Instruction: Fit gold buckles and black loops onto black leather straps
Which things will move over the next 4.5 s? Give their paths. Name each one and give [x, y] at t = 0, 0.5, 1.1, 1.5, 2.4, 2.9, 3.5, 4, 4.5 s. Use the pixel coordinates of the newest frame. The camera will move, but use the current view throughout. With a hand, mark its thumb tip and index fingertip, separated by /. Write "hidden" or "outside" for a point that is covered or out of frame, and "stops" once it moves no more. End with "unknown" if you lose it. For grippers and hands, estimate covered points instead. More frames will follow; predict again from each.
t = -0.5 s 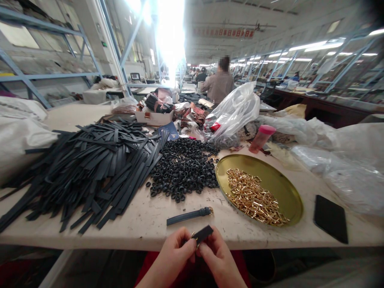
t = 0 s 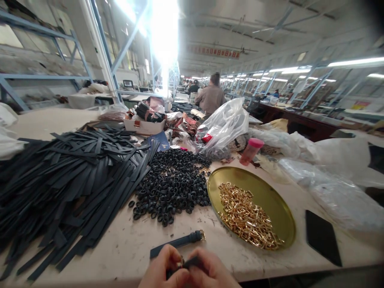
black leather strap: [187, 265] [181, 242] [176, 250] [178, 251] [183, 260] [184, 284] outside outside outside
gold buckle: [181, 262] hidden hidden hidden [178, 256] [192, 272] hidden hidden hidden
small black loop: hidden hidden hidden [189, 242] [184, 258] hidden hidden hidden hidden
right hand: [187, 270]/[189, 275] [203, 203]/[202, 206] [199, 224]/[197, 227] [190, 235]/[189, 241] [196, 244]/[188, 255] [189, 280]/outside outside outside outside

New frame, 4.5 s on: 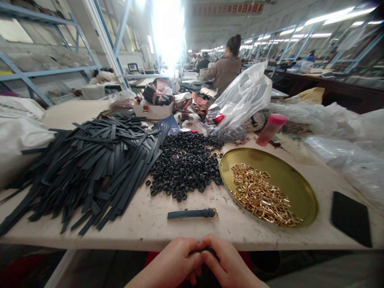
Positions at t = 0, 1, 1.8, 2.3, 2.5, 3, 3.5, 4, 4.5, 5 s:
black leather strap: [201, 253] [188, 220] [191, 215] stops
black leather strap: hidden hidden [183, 227] [184, 221] [196, 214] [198, 227] [197, 239] [203, 239] hidden hidden
small black loop: hidden hidden hidden [211, 185] [211, 197] [211, 212] [207, 224] [204, 237] hidden hidden
left hand: [200, 260]/[206, 271] [130, 189]/[132, 187] [188, 214]/[191, 215] [189, 212]/[192, 212] [199, 218]/[202, 222] [199, 229]/[203, 238] [197, 242]/[200, 253] [202, 245]/[207, 250] unknown
right hand: [202, 255]/[198, 255] [209, 210]/[207, 204] [215, 187]/[215, 190] [212, 188]/[213, 192] [214, 195]/[209, 190] [215, 213]/[211, 205] [210, 230]/[205, 220] [208, 238]/[206, 231] [227, 190]/[226, 194] [234, 180]/[234, 182]

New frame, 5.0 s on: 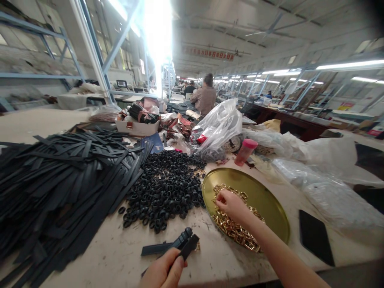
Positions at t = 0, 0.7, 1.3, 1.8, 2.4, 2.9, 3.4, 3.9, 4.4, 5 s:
black leather strap: hidden [177, 287] [182, 277] [184, 281] [186, 284] outside outside [180, 256] [175, 267] outside
gold buckle: hidden [189, 268] [174, 282] [177, 283] [179, 287] outside outside hidden hidden hidden
small black loop: hidden hidden hidden hidden hidden hidden hidden hidden [198, 215] [188, 282]
right hand: [218, 204]/[218, 207] [191, 271]/[192, 264] [185, 276]/[184, 285] [182, 287]/[190, 286] outside outside outside [201, 206]/[199, 210] [199, 218]/[196, 218] [189, 279]/[190, 274]

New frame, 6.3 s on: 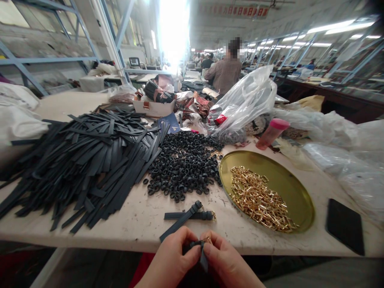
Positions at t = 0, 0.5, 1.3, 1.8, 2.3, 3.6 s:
black leather strap: [200, 247] [201, 264] [203, 279] [204, 266] [203, 282] [194, 239]
gold buckle: [208, 239] [211, 250] [218, 268] hidden hidden hidden
small black loop: [201, 259] [199, 269] [200, 281] [201, 268] [203, 283] hidden
left hand: [201, 247]/[197, 248] [209, 267]/[202, 263] outside/[206, 280] [209, 273]/[206, 269] outside/[207, 284] [193, 245]/[194, 242]
right hand: [206, 243]/[206, 248] [200, 264]/[203, 253] [205, 275]/[209, 274] [206, 267]/[207, 265] [210, 280]/[209, 284] [207, 241]/[201, 236]

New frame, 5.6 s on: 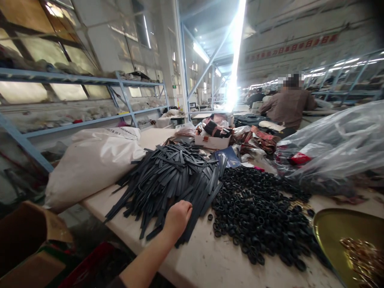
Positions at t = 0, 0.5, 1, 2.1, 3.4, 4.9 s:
black leather strap: hidden hidden hidden [253, 287] outside hidden
left hand: [189, 209]/[190, 209] [192, 203]/[190, 198] unknown

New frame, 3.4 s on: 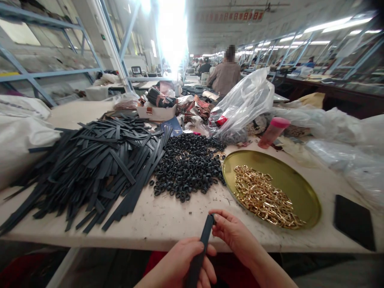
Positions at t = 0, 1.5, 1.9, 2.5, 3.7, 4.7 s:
black leather strap: [200, 252] hidden hidden [197, 224] [208, 239] [199, 224]
gold buckle: hidden hidden hidden [208, 226] [203, 238] hidden
right hand: [214, 216]/[210, 215] [238, 183]/[240, 186] [236, 182]/[237, 187] [204, 231]/[207, 226] [212, 233]/[210, 243] [210, 198]/[209, 202]

